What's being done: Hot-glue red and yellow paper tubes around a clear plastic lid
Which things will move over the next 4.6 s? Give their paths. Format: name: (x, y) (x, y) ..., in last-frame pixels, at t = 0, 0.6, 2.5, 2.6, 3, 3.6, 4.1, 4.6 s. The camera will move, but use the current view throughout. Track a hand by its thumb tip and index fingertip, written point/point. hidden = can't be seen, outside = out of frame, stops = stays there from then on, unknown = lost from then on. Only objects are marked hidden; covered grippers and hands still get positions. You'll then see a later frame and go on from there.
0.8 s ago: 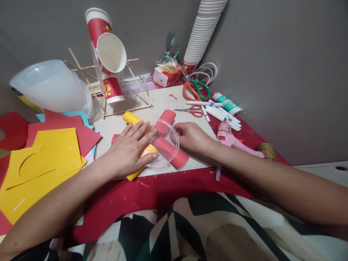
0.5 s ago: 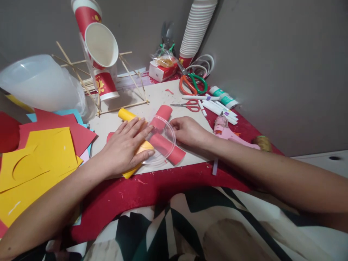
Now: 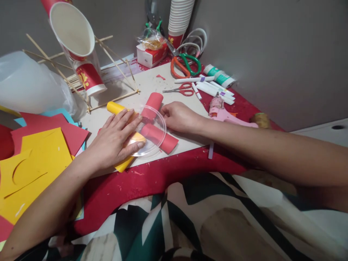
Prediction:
clear plastic lid with red and yellow paper tubes: (141, 130) (142, 131) (137, 129) (143, 127) (137, 121) (142, 106) (139, 108) (145, 107)
plain clear plastic lid: hidden hidden hidden hidden hidden (156, 88) (168, 80) (157, 98)
left hand: (144, 143)/(141, 118) (146, 145)/(143, 118) (155, 171)/(152, 129) (155, 171)/(152, 129) (148, 163)/(148, 125) (133, 161)/(144, 124) (153, 165)/(134, 113) (154, 158)/(148, 113)

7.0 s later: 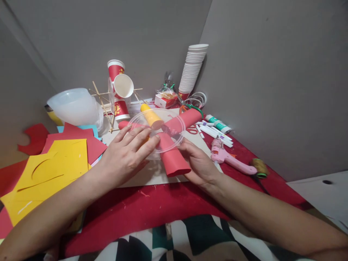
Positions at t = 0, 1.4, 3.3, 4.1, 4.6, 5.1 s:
clear plastic lid with red and yellow paper tubes: (156, 131) (138, 108) (162, 141) stops
left hand: (147, 154)/(156, 139) (124, 125)/(118, 110) (141, 146)/(149, 135) (145, 142)/(147, 135) (150, 143)/(150, 136) (150, 144)/(147, 138)
right hand: (172, 146)/(168, 135) (205, 126)/(196, 115) unknown

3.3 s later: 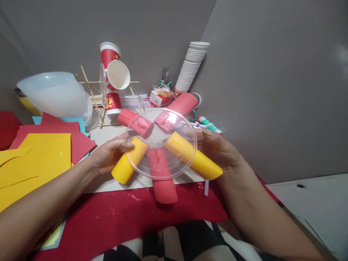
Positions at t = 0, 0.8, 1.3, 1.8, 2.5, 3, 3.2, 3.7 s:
clear plastic lid with red and yellow paper tubes: (159, 142) (159, 141) (158, 141) (157, 142) (155, 142) (155, 144) (153, 144) (154, 148)
left hand: (135, 146)/(144, 134) (140, 143)/(142, 134) (145, 143)/(145, 135) (146, 145)/(141, 137) (145, 144)/(141, 137) (142, 143)/(139, 144) (142, 143)/(140, 144) (143, 144)/(143, 144)

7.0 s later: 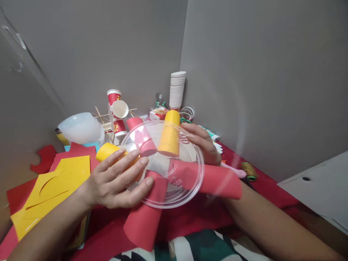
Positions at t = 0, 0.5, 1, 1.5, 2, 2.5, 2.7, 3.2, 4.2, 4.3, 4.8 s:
clear plastic lid with red and yellow paper tubes: (162, 162) (161, 162) (161, 159) (160, 153) (149, 157) (148, 158) (149, 157) (148, 157) (169, 127) (174, 122) (174, 152)
plain clear plastic lid: hidden hidden hidden hidden hidden hidden hidden hidden (146, 163) (143, 162) (127, 144)
left hand: (142, 176)/(148, 182) (139, 174)/(147, 181) (140, 174)/(148, 175) (140, 177)/(140, 152) (136, 159)/(138, 154) (138, 159)/(141, 157) (138, 159)/(142, 156) (138, 160)/(142, 155) (136, 158)/(135, 156) (132, 156)/(131, 153) (118, 147)/(118, 143)

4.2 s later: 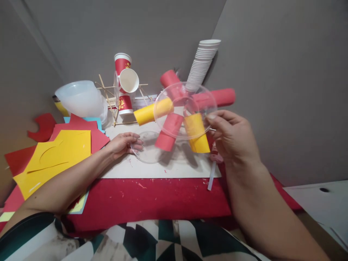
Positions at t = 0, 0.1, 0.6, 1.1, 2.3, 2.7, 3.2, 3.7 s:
clear plastic lid with red and yellow paper tubes: (184, 109) (193, 104) (184, 139) (168, 154) (162, 151) stops
plain clear plastic lid: (148, 146) (146, 144) (132, 123) (130, 112) (134, 132) stops
pink hot glue gun: (216, 154) (216, 154) (216, 154) (216, 154) (216, 154) (216, 154) (222, 151) (250, 138)
left hand: (138, 140)/(138, 137) (135, 137)/(134, 134) (121, 126)/(122, 122) (120, 122)/(120, 117) (129, 132)/(134, 130) (130, 141)/(136, 130) (150, 155)/(153, 146) (152, 155)/(153, 147)
right hand: (202, 118)/(207, 121) (211, 115)/(215, 118) (200, 156)/(203, 159) (186, 168)/(180, 171) (229, 162)/(232, 155) (223, 166)/(228, 158) (227, 161)/(229, 154) (260, 148)/(265, 145)

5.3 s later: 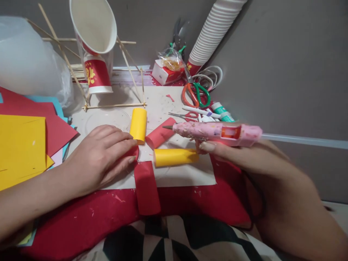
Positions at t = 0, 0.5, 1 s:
left hand: (134, 157)/(141, 150) (149, 149)/(150, 145) (149, 151)/(149, 147)

